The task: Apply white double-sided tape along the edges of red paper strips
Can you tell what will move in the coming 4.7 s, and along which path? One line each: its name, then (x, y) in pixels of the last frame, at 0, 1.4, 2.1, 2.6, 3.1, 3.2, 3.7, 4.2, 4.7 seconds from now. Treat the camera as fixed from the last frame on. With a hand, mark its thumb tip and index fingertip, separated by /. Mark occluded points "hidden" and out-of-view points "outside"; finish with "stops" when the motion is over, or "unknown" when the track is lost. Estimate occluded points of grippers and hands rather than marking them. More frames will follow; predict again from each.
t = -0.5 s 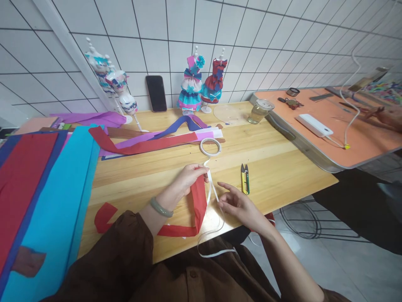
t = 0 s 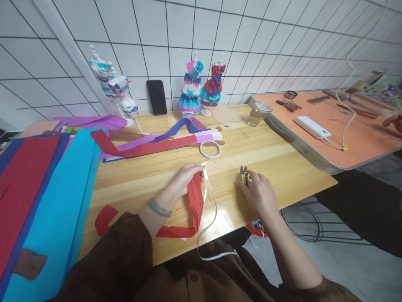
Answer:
yellow and black thread snips: (245, 177) (221, 204) (240, 196) (231, 192) (230, 199) (229, 200) (223, 198) (222, 197) (221, 194)
long white tape strip: (203, 230) (199, 245) (205, 230) stops
left hand: (204, 168)/(203, 173) (212, 174)/(210, 180) (210, 172)/(208, 176) (210, 170)/(209, 175) (212, 171)/(210, 174) (212, 172)/(210, 174) (214, 171)/(212, 177) (214, 168)/(211, 177) (212, 168)/(214, 179)
right hand: (241, 182)/(245, 175) (225, 197)/(215, 208) (229, 201)/(232, 205) (218, 199)/(224, 198) unknown

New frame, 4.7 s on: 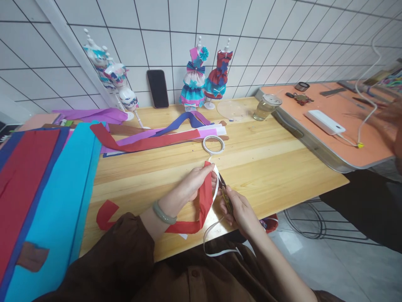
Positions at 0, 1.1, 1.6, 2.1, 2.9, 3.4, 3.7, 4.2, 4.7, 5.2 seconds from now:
yellow and black thread snips: (225, 193) (224, 186) (223, 185) (223, 185) (223, 186) (237, 187) (233, 172) (225, 183) (225, 184) (221, 181)
right hand: (228, 187)/(219, 198) (228, 182)/(221, 196) (226, 182)/(222, 197) (225, 182)/(223, 196) (228, 184)/(221, 198) (241, 184)/(233, 198) (231, 177)/(224, 183) (231, 185)/(227, 199) (228, 183)/(225, 198) (228, 180)/(224, 196)

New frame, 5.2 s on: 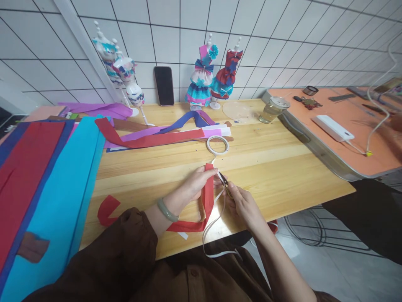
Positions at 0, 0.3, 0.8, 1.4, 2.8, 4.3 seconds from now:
yellow and black thread snips: (225, 182) (225, 182) (225, 182) (226, 181) (227, 178) (231, 193)
right hand: (232, 181)/(227, 197) (230, 182)/(228, 197) (229, 182)/(230, 197) (230, 181)/(226, 193) (232, 181)/(227, 193) (237, 193)/(230, 204)

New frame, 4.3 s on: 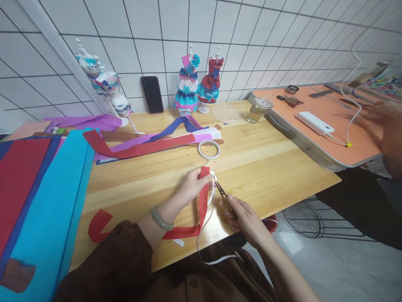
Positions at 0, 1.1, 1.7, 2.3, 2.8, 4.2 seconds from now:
yellow and black thread snips: (224, 195) (221, 193) (219, 187) (218, 184) (218, 183) (247, 170)
long white tape strip: (201, 232) (195, 240) stops
right hand: (228, 194)/(223, 206) (222, 184)/(215, 196) (221, 181)/(217, 194) (220, 182)/(219, 195) (220, 181)/(219, 194) (250, 175)/(255, 171)

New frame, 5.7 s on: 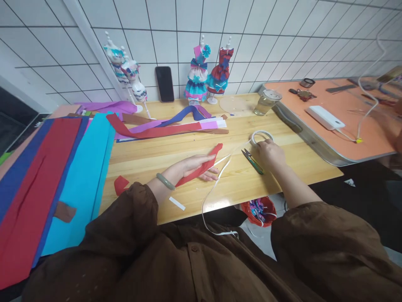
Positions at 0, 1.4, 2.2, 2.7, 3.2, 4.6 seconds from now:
red paper strip: (185, 179) (182, 173) (178, 175) (178, 166) (181, 169) (176, 141)
white tape roll: (262, 139) (254, 142) stops
left hand: (216, 156)/(219, 163) (137, 192)/(141, 185) (124, 192)/(120, 191) (128, 188)/(125, 186) (130, 192)/(123, 193) (139, 168)/(138, 167)
right hand: (258, 148)/(258, 149) (223, 157)/(221, 155) (224, 159)/(221, 159) (223, 157)/(227, 158) (225, 157)/(231, 159) (228, 154)/(232, 156)

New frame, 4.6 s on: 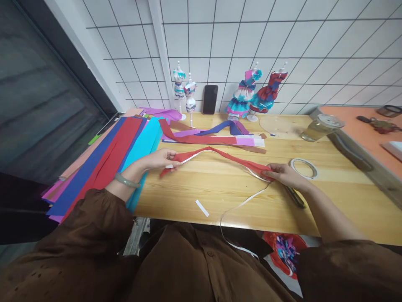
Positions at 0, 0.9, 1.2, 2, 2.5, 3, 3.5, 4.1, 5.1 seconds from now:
red paper strip: (214, 150) (189, 172) (190, 171) (183, 172) stops
yellow and black thread snips: (295, 196) (295, 196) (295, 196) (295, 196) (295, 196) (295, 196) hidden hidden (291, 187)
long white tape strip: (224, 215) (219, 209) (219, 209) (219, 209) (219, 209) (219, 208) (221, 209) (223, 210) (238, 219)
right hand: (263, 174)/(267, 177) (256, 172)/(254, 170) (248, 174)/(247, 174) (250, 167)/(248, 161) (255, 169)/(249, 167) (247, 177)/(245, 174) (251, 172)/(250, 175) (254, 173)/(251, 175) (285, 187)/(283, 174)

